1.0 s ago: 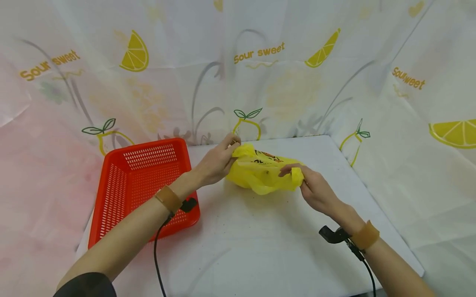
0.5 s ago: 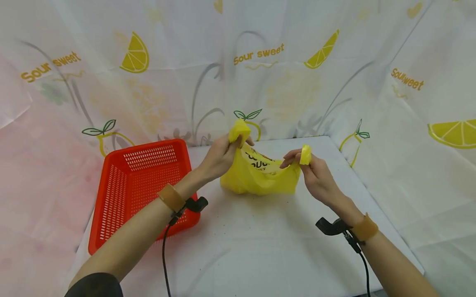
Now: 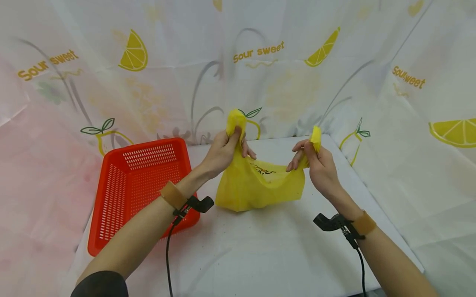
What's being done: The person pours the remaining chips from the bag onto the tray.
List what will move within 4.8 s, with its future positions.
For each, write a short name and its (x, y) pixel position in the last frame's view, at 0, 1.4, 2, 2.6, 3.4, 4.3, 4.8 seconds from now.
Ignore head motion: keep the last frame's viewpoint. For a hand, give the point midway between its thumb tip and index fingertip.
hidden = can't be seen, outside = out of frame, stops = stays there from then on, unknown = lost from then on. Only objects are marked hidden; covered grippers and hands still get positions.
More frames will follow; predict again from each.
left hand: (239, 137) (251, 141) (260, 141) (270, 146) (261, 149) (251, 150) (256, 158)
right hand: (297, 148) (268, 140) (263, 157) (259, 147) (260, 147) (260, 157) (262, 159)

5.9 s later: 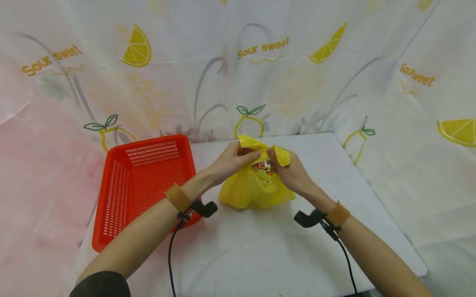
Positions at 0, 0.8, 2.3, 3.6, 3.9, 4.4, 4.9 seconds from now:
left hand: (258, 151) (257, 152) (260, 167) (261, 156) stops

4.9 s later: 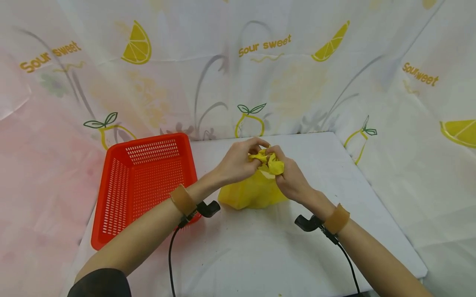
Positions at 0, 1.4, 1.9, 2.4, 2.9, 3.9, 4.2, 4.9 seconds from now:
left hand: (260, 154) (260, 154) (257, 149) (250, 146) (247, 144) (238, 143) (234, 144) (221, 144)
right hand: (266, 160) (267, 159) (269, 148) (268, 152) (268, 153) (271, 160) (276, 165) (282, 168)

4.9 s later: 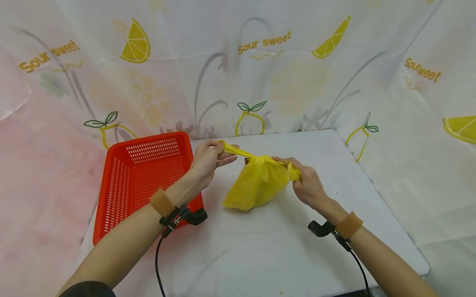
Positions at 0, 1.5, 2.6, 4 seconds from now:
left hand: (221, 143) (236, 152) (224, 148) (236, 143)

